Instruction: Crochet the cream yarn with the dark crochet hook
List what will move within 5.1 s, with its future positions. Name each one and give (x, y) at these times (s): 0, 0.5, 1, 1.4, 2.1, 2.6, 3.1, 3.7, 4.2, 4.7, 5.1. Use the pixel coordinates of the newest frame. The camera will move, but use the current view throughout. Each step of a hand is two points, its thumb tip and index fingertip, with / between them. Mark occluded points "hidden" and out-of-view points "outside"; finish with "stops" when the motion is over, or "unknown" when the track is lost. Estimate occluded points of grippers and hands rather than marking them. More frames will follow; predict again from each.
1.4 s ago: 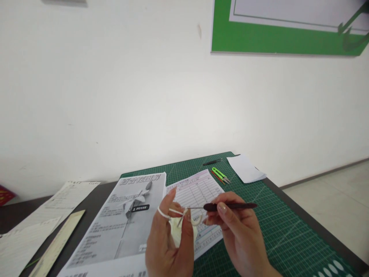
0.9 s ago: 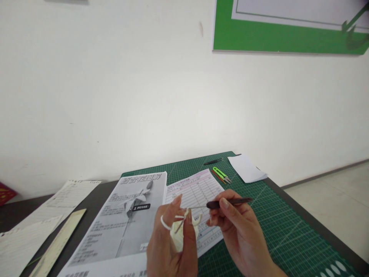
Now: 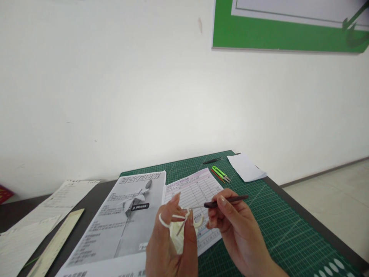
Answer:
dark crochet hook: (219, 202) (221, 221) (224, 225) (217, 216) (216, 208) (218, 206) (216, 207) (228, 220) (219, 212) (225, 213) (226, 218)
cream yarn crochet piece: (189, 213) (197, 212) (198, 208) (193, 209) (195, 207) (197, 219) (199, 223) (198, 224) (199, 229) (198, 226) (196, 225)
left hand: (188, 216)/(176, 196) (196, 209)/(173, 184) (197, 203)/(189, 182) (192, 198)/(187, 182) (195, 199)/(188, 184) (198, 211)/(196, 184) (198, 237)/(201, 200) (197, 215)/(197, 183) (200, 244)/(204, 197) (198, 230)/(201, 186) (196, 216)/(199, 188)
right hand: (218, 198)/(218, 204) (210, 219)/(205, 213) (197, 222)/(204, 214) (198, 218)/(193, 211) (197, 206)/(196, 203) (199, 214)/(198, 213) (205, 216)/(205, 217) (203, 225)/(203, 225) (206, 223)/(205, 221) (203, 223)/(203, 224) (200, 225)/(201, 226)

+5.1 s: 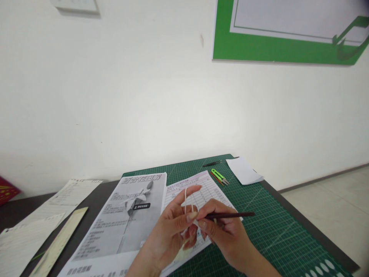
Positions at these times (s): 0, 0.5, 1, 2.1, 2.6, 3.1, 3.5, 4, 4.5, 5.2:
dark crochet hook: (223, 215) (221, 217) (221, 217) (232, 218) (210, 242) (222, 243) (217, 236) (226, 225) (229, 215) (234, 216)
cream yarn crochet piece: (195, 222) (197, 224) (195, 221) (200, 212) (193, 213) (194, 214) (196, 217) (188, 213) (187, 216) (191, 224)
left hand: (195, 213)/(198, 188) (195, 228)/(196, 187) (197, 223)/(200, 190) (194, 208)/(183, 176) (191, 204)/(179, 176) (189, 209)/(175, 176) (189, 213)/(173, 179) (183, 208)/(167, 174) (181, 208)/(164, 172) (188, 213)/(179, 174)
right hand: (199, 221)/(199, 223) (200, 222)/(200, 222) (198, 222)/(196, 222) (206, 214)/(207, 213) (199, 232)/(190, 226) (208, 235)/(201, 220) (216, 241)/(210, 226) (216, 227)/(211, 221) (235, 206)/(222, 213) (240, 199)/(229, 217)

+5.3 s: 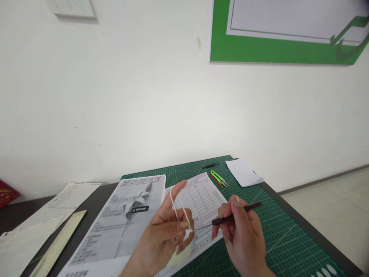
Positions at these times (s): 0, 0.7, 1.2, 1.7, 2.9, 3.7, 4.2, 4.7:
dark crochet hook: (229, 218) (207, 208) (198, 198) (203, 205) (205, 211) (202, 211) (205, 210) (207, 208)
cream yarn crochet piece: (189, 232) (190, 213) (180, 206) (184, 212) (185, 226) (183, 222) (184, 223) (187, 221)
left hand: (186, 222)/(185, 182) (184, 207)/(172, 177) (157, 192)/(158, 174) (142, 187)/(152, 176) (178, 199)/(180, 209) (162, 202)/(170, 201) (167, 217)/(172, 226) (187, 229)/(192, 194)
right hand: (233, 197)/(225, 219) (199, 208)/(188, 202) (176, 210)/(180, 222) (185, 210)/(184, 224) (185, 227)/(187, 238) (184, 225)/(179, 233) (186, 227)/(189, 235) (187, 224)/(193, 232)

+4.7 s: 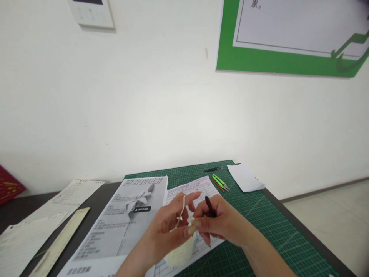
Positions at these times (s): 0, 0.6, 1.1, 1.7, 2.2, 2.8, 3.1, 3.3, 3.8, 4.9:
dark crochet hook: (211, 209) (207, 209) (205, 208) (207, 203) (198, 213) (230, 198) (227, 220) (224, 218) (227, 227) (222, 230)
cream yarn crochet piece: (191, 220) (188, 221) (191, 218) (185, 209) (178, 214) (175, 214) (179, 215) (177, 214) (177, 216) (177, 219)
left hand: (192, 228)/(197, 194) (189, 215)/(196, 192) (192, 219)/(202, 207) (178, 206)/(179, 183) (174, 211)/(175, 184) (171, 211)/(173, 182) (175, 208)/(177, 183) (173, 208)/(176, 185) (173, 209)/(177, 187) (176, 207)/(178, 185)
right hand: (191, 223)/(197, 232) (188, 220)/(196, 232) (187, 218)/(189, 217) (186, 213)/(191, 220) (179, 227)/(191, 234) (228, 194)/(219, 197) (205, 215)/(206, 213) (204, 216)/(201, 217) (207, 219)/(200, 223) (203, 224)/(197, 227)

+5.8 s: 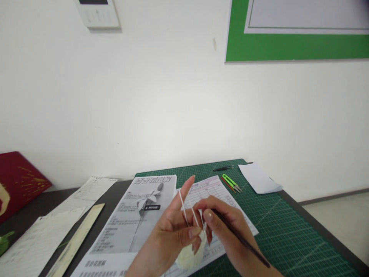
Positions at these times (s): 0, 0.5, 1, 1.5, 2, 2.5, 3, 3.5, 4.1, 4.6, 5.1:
dark crochet hook: (234, 231) (233, 230) (251, 238) (239, 247) (238, 249) (243, 249) (244, 252) (242, 251) (243, 249) (243, 249) (238, 241)
cream yarn crochet piece: (203, 224) (196, 218) (190, 220) (190, 225) (189, 228) (187, 229) (187, 231) (188, 232) (187, 231) (188, 232) (196, 226)
left hand: (200, 227)/(191, 179) (208, 244)/(204, 189) (188, 215)/(188, 178) (184, 216)/(187, 183) (185, 219)/(189, 185) (187, 219)/(192, 185) (186, 220)/(192, 185) (187, 220)/(193, 186) (188, 220)/(193, 186) (189, 221)/(193, 187) (192, 218)/(192, 184)
right hand: (204, 214)/(195, 215) (200, 218)/(204, 233) (232, 211)/(209, 204) (226, 232)/(222, 232) (223, 232)/(219, 232) (225, 230)/(221, 231) (222, 229)/(219, 232) (220, 231)/(216, 234) (219, 228)/(216, 232) (219, 227)/(216, 234) (222, 222)/(209, 232)

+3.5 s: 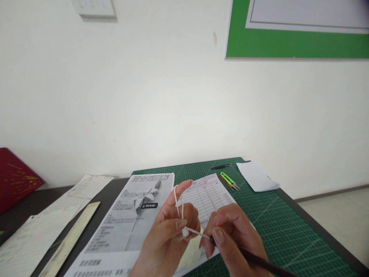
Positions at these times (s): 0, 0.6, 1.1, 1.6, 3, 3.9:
dark crochet hook: (241, 252) (242, 250) (242, 249) (237, 242) (219, 205) (227, 200)
cream yarn crochet piece: (185, 232) (185, 231) (185, 232) (193, 226) (196, 201) (202, 198)
left hand: (185, 220)/(192, 184) (186, 220)/(191, 185) (187, 220)/(191, 185) (190, 218)/(190, 182) (191, 209)/(194, 187) (167, 191)/(168, 173)
right hand: (218, 231)/(214, 234) (217, 227)/(215, 232) (218, 227)/(214, 233) (221, 222)/(207, 231) (199, 206)/(200, 197) (205, 198)/(209, 192)

